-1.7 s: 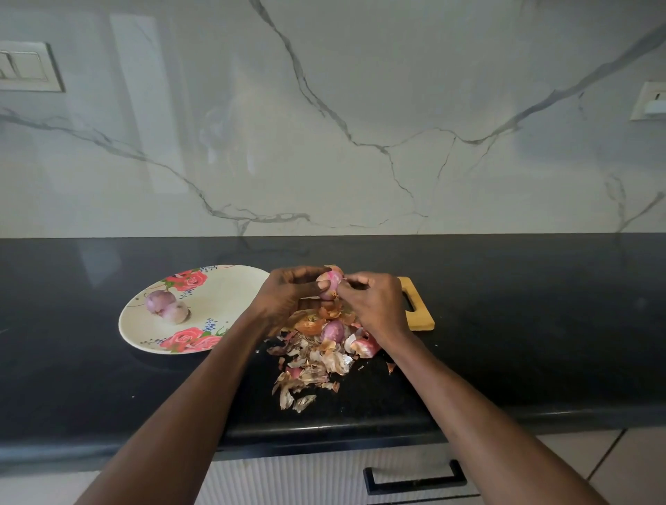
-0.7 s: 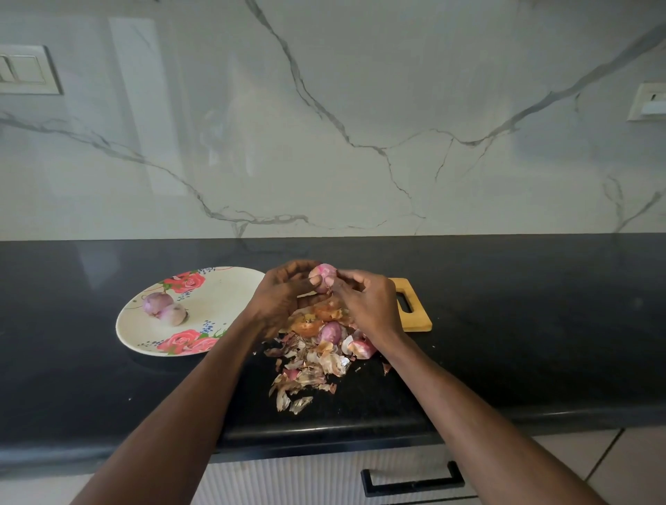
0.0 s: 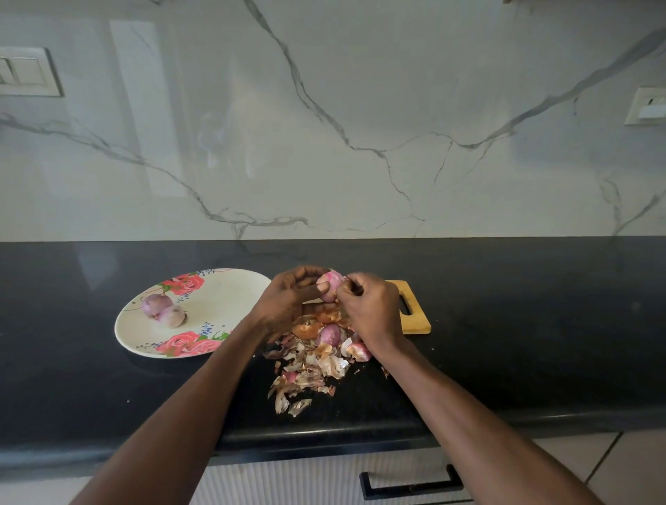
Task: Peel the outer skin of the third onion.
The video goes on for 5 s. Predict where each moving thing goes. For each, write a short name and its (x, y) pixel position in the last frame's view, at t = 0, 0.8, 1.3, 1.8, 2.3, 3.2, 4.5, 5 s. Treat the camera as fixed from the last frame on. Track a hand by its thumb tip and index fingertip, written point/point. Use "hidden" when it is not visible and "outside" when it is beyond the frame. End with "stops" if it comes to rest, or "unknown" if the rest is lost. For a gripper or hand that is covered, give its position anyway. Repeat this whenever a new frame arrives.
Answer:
left hand: (329, 286)/(333, 278) (319, 278)/(326, 274) (315, 284)/(324, 271) (321, 286)/(328, 276) (320, 284)/(321, 273) (326, 300)/(331, 277) (317, 275)/(326, 288) (323, 279)/(330, 277)
right hand: (346, 283)/(347, 294) (354, 278)/(351, 284) (334, 280)/(340, 267) (342, 283)/(339, 281) (345, 280)/(344, 280) (335, 283)/(336, 300) (325, 284)/(329, 271) (345, 272)/(337, 270)

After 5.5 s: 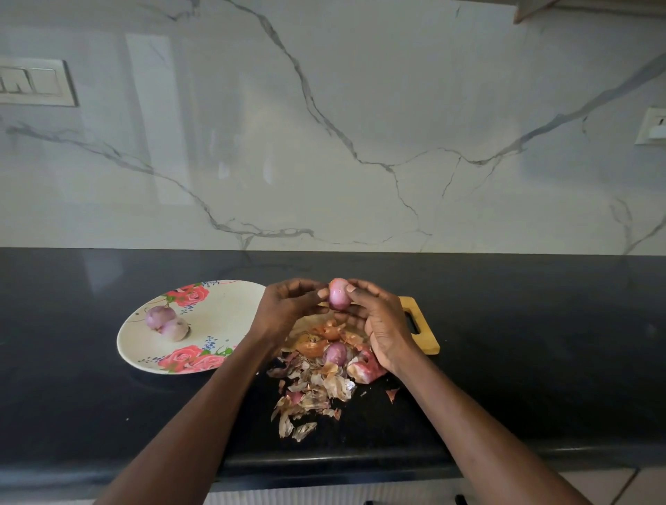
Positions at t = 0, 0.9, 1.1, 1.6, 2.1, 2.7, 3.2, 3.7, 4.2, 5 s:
left hand: (324, 294)/(327, 293) (327, 294)/(333, 291) (324, 294)/(332, 296) (323, 291)/(329, 294) (312, 283)/(318, 283) (327, 294)/(330, 284) (323, 293)/(330, 289) (315, 290)/(326, 285) (307, 296)/(314, 304) (331, 297)/(332, 290)

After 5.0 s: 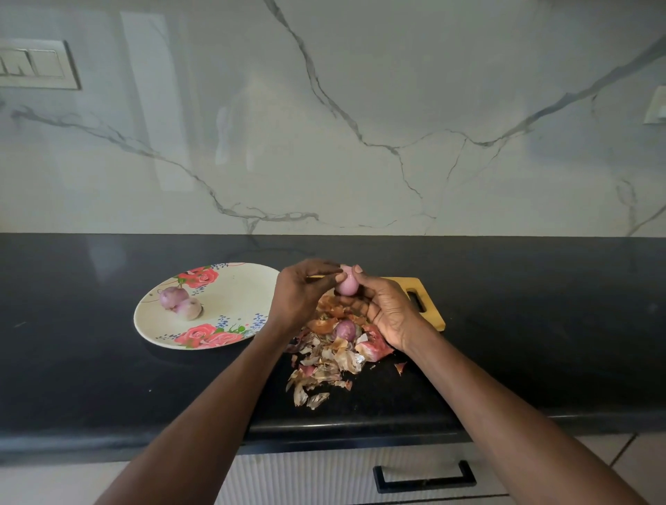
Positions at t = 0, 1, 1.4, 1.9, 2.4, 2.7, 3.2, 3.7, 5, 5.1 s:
small red onion: (347, 281) (348, 280) (348, 286) (358, 275) (355, 277) (354, 277) (354, 277) (354, 277) (351, 291) (351, 291)
left hand: (340, 276)/(341, 269) (341, 275)/(341, 270) (339, 279)/(337, 283) (331, 269)/(338, 258) (339, 277)/(342, 269) (338, 275)/(343, 270) (343, 276)/(345, 272) (342, 278)/(343, 273) (343, 278)/(342, 283) (343, 278)/(339, 285)
right hand: (353, 269)/(341, 273) (356, 263)/(340, 275) (352, 269)/(340, 281) (367, 266)/(352, 275) (363, 265)/(348, 277) (363, 264)/(346, 276) (364, 263)/(349, 272) (363, 264)/(349, 272) (347, 272)/(339, 285) (347, 272)/(338, 286)

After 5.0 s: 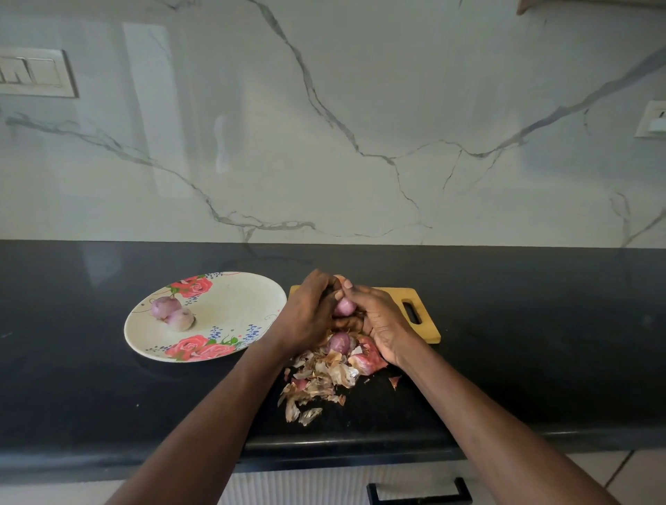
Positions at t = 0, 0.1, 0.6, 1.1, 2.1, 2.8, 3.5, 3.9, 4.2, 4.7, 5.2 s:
small red onion: (346, 303) (345, 303) (358, 286) (348, 286) (342, 284) (343, 294) (341, 294) (344, 289) (345, 287) (342, 297) (340, 294)
left hand: (337, 289)/(336, 295) (337, 289)/(334, 297) (315, 276)/(320, 276) (341, 286)/(342, 275) (333, 285)/(331, 265) (332, 296)/(336, 285) (329, 292)/(333, 286) (330, 287)/(332, 277) (328, 288)/(331, 277) (329, 295)/(332, 287) (315, 289)/(319, 278)
right hand: (342, 283)/(333, 296) (341, 284)/(333, 297) (367, 273)/(345, 287) (364, 270)/(336, 291) (335, 292)/(337, 280) (338, 303)/(333, 286) (335, 305)/(333, 282) (342, 301)/(339, 279) (342, 305)/(337, 276) (334, 307)/(331, 285) (336, 304)/(333, 283)

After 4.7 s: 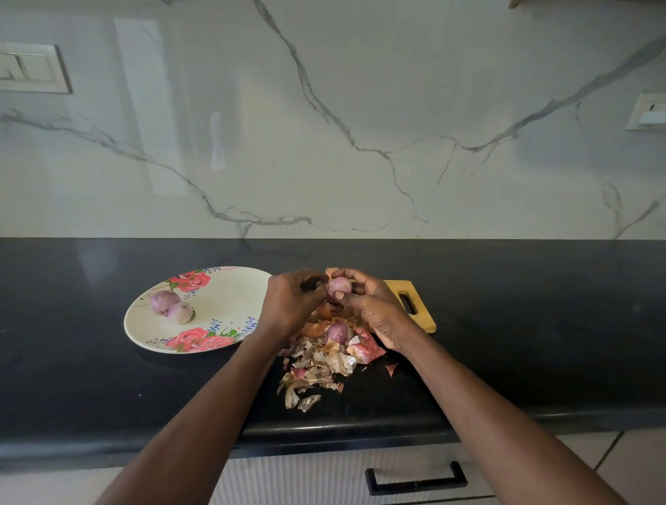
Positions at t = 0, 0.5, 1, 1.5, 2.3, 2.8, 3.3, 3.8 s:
small red onion: (339, 288) (337, 285) (341, 277) (339, 278) (335, 280) (337, 284) (340, 280) (342, 275)
left hand: (326, 287)/(329, 279) (313, 281)/(316, 271) (331, 284)/(333, 269) (330, 284)/(330, 269) (330, 280)/(328, 273) (331, 282)/(329, 275) (315, 275)/(324, 270) (310, 271)/(319, 272)
right hand: (331, 298)/(328, 277) (333, 295)/(330, 275) (339, 296)/(338, 268) (337, 293)/(336, 268) (333, 291)/(334, 269) (336, 286)/(336, 275) (346, 279)/(336, 271) (349, 276)/(340, 263)

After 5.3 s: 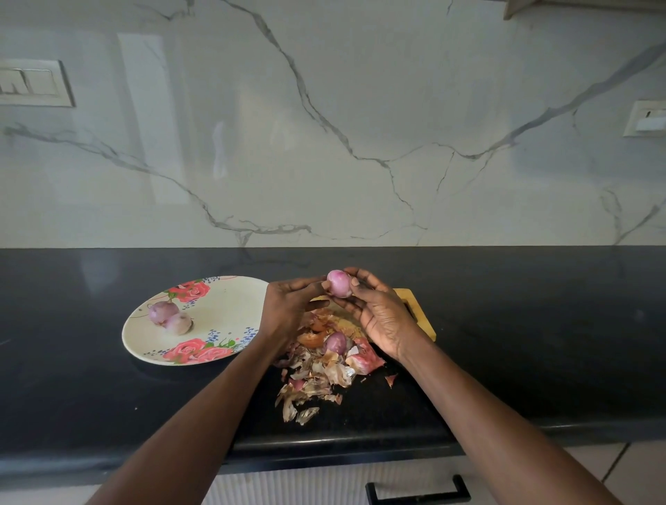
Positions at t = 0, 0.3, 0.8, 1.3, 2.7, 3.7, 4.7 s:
left hand: (325, 285)/(328, 281) (325, 283)/(330, 283) (319, 286)/(328, 287) (321, 288)/(329, 288) (323, 290)/(327, 298) (308, 284)/(317, 287) (331, 286)/(334, 288)
right hand: (345, 284)/(341, 274) (345, 284)/(339, 274) (344, 287)/(339, 276) (334, 295)/(338, 281) (338, 286)/(340, 278) (349, 286)/(340, 275) (341, 294)/(339, 275)

